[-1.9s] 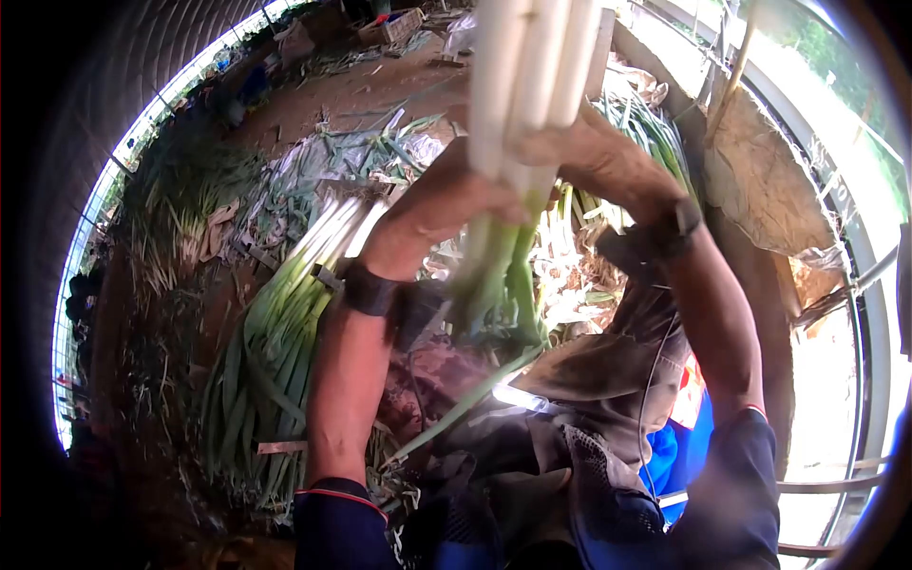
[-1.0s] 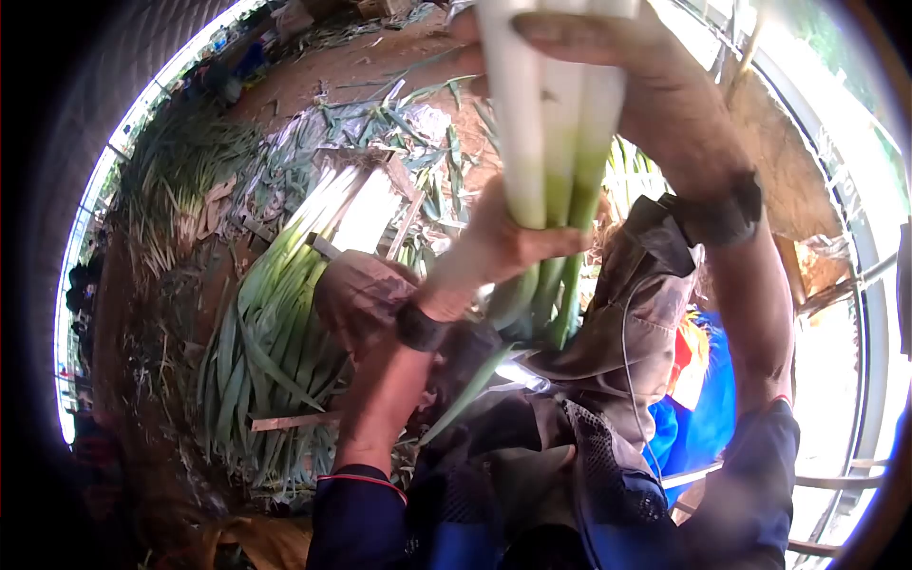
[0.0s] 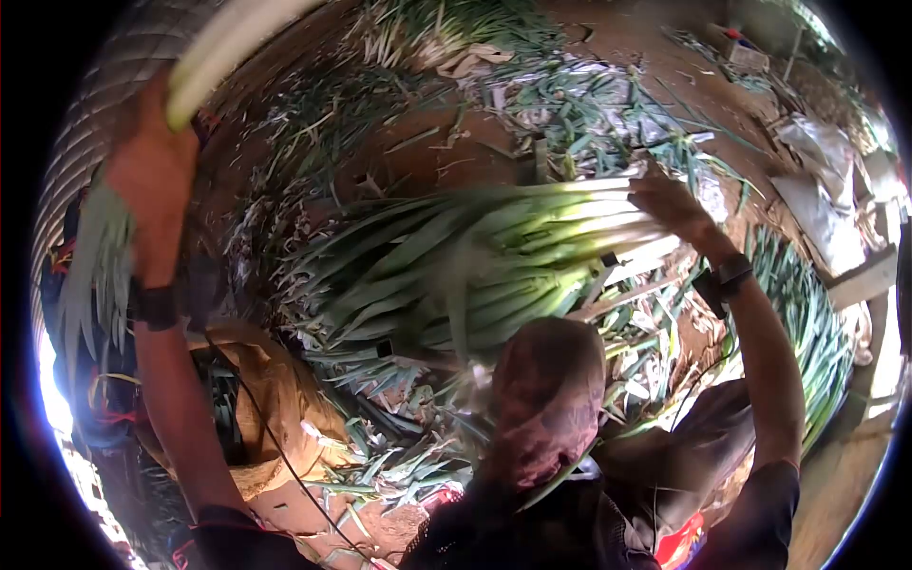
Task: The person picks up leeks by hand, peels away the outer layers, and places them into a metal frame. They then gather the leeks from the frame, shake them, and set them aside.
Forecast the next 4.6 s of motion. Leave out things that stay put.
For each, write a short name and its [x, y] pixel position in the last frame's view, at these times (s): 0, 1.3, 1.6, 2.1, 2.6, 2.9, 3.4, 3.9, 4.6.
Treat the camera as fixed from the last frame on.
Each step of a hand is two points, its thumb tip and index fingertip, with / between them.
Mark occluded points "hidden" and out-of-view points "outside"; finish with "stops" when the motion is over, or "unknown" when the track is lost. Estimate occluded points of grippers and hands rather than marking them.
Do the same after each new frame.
bunch of three leeks: [182, 103] [532, 180] [545, 184] [546, 186] [513, 193] [485, 192] [487, 197] [519, 170] [519, 170]
left hand: [166, 114]/[161, 68] [519, 176]/[520, 172] [532, 181]/[531, 177] [536, 188]/[535, 184] [502, 200]/[498, 175] [463, 209]/[461, 173] [424, 223]/[401, 190] [520, 218]/[530, 176] [709, 425]/[708, 409]
right hand: [632, 204]/[623, 185] [503, 257]/[485, 212] [533, 241]/[528, 225] [599, 161]/[592, 160] [593, 171]/[584, 164] [592, 169]/[577, 160] [598, 175]/[579, 162] [710, 183]/[702, 170] [734, 387]/[737, 388]

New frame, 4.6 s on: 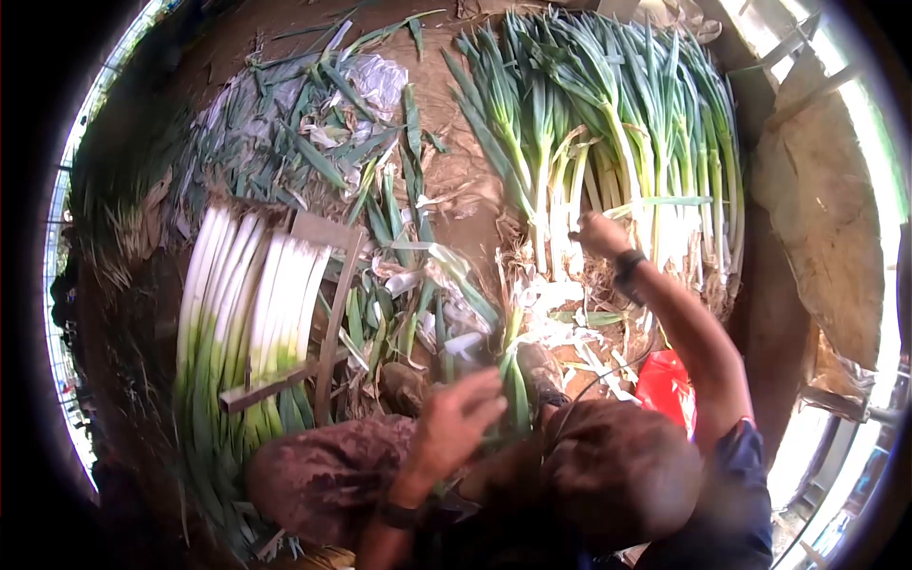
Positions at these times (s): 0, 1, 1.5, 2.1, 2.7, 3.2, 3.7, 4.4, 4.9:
bunch of leeks with bushy roots: [544, 164] [427, 254] [398, 255] [431, 191] [446, 195] [443, 301] [380, 246] [378, 338] [399, 332]
left hand: [500, 401]/[493, 369] [448, 333]/[447, 322] [440, 353]/[443, 327] [429, 246]/[424, 247] [445, 255]/[445, 245] [445, 364]/[462, 364] [301, 532]/[245, 423] [408, 453]/[408, 436] [413, 442]/[415, 442]
right hand: [563, 231]/[574, 221] [459, 378]/[452, 370] [567, 238]/[583, 221] [551, 255]/[544, 253] [541, 291]/[540, 283] [439, 323]/[399, 303] outside/[186, 470] unknown

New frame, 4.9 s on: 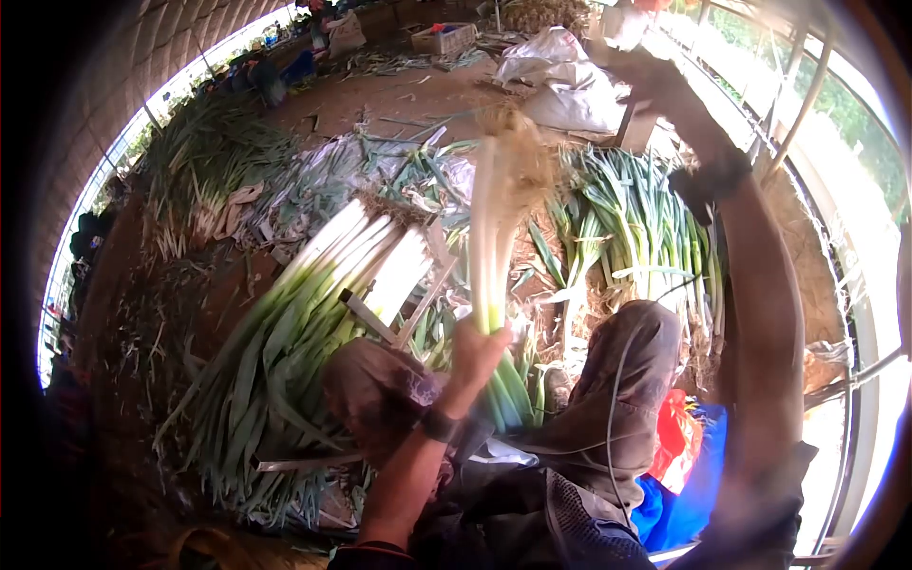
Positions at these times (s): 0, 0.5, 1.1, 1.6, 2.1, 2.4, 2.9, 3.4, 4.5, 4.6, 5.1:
bunch of leeks with bushy roots: [490, 292] [501, 306] [529, 268] [558, 256] [450, 213] [362, 204] [303, 230] [84, 251] [292, 279] stops
left hand: [505, 323]/[505, 325] [514, 333]/[514, 333] [543, 306]/[551, 261] [603, 325]/[553, 235] [509, 243]/[462, 206] [432, 209]/[376, 192] [359, 217]/[288, 216] [84, 205]/[57, 215] [313, 289]/[292, 261] [311, 289]/[292, 268] [301, 296]/[290, 281]
right hand: [615, 68]/[604, 54] [642, 67]/[629, 61] [570, 176]/[522, 150] [553, 172]/[541, 161] [479, 214]/[504, 187] [503, 352]/[502, 349] [452, 335]/[465, 328] [493, 356]/[493, 356] [343, 253]/[346, 223] [340, 260]/[347, 230] [393, 198]/[385, 193]

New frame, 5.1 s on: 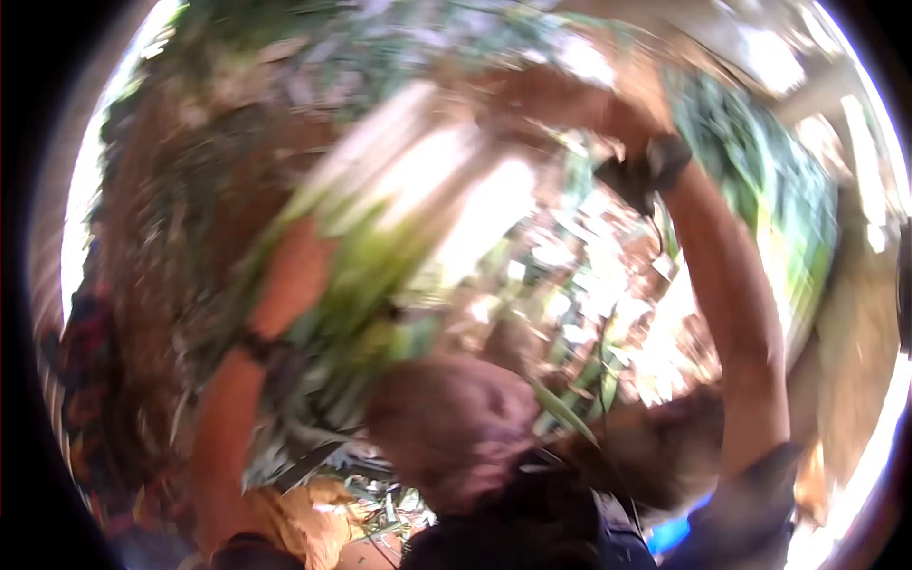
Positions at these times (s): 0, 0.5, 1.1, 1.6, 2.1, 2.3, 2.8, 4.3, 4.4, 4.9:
bunch of three leafy leeks: hidden [703, 249] [703, 265] [623, 259] [673, 270] [681, 264] [652, 297] [648, 266] stops
leek with a bent-back leaf: hidden [774, 236] [774, 236] [774, 236] [774, 236] [774, 236] [774, 236] [717, 236] [712, 237] [728, 249]
left hand: [329, 239]/[313, 212] [393, 311]/[395, 253] [653, 344]/[642, 319] [606, 355]/[590, 341] [658, 373]/[648, 339] [655, 373]/[651, 330] [626, 341]/[613, 323] [624, 342]/[621, 336] [619, 344]/[616, 338] [638, 335]/[630, 332]
right hand: [507, 111]/[488, 91] [666, 309]/[674, 322] [639, 358]/[641, 362] [662, 280]/[694, 264] [714, 301]/[706, 296] [717, 311]/[710, 297] [666, 339]/[659, 333] [681, 316]/[671, 313] [685, 308]/[672, 310] [712, 325]/[701, 323]

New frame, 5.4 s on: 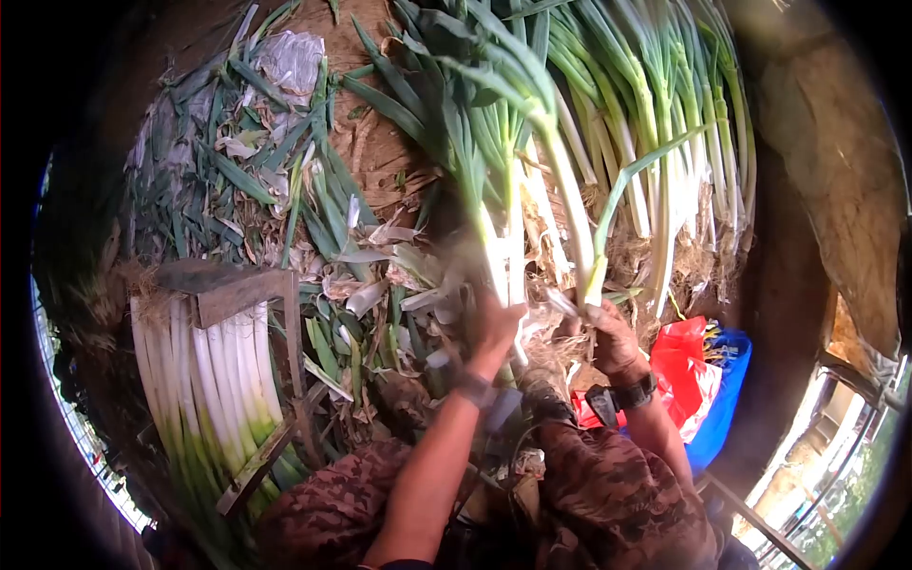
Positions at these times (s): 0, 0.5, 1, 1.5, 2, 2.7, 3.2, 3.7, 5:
bunch of three leafy leeks: [492, 228] [397, 284] [414, 395] [394, 455] [352, 554] outside hidden outside hidden
leek with a bent-back leaf: [556, 150] [626, 167] stops
left hand: [517, 302]/[502, 288] [443, 443]/[442, 406] [447, 549]/[447, 526] [419, 568]/[431, 549] outside outside [393, 533]/[388, 532] outside unknown
right hand: [589, 307]/[565, 294] [577, 283]/[606, 256] [449, 351]/[458, 335] [853, 169]/[798, 127] outside unknown

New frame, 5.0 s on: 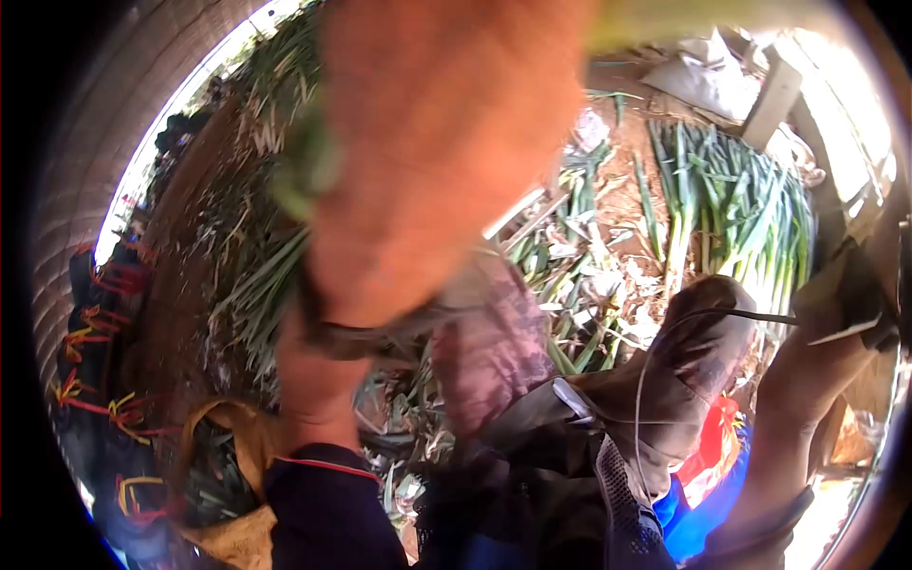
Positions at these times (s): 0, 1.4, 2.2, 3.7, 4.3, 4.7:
bunch of three leafy leeks: [456, 93] [428, 214] [423, 208] stops
left hand: [577, 1]/outside [440, 219]/[439, 182] [433, 227]/[431, 188] [432, 252]/[443, 198] [620, 310]/[622, 289] [632, 269]/[621, 266]

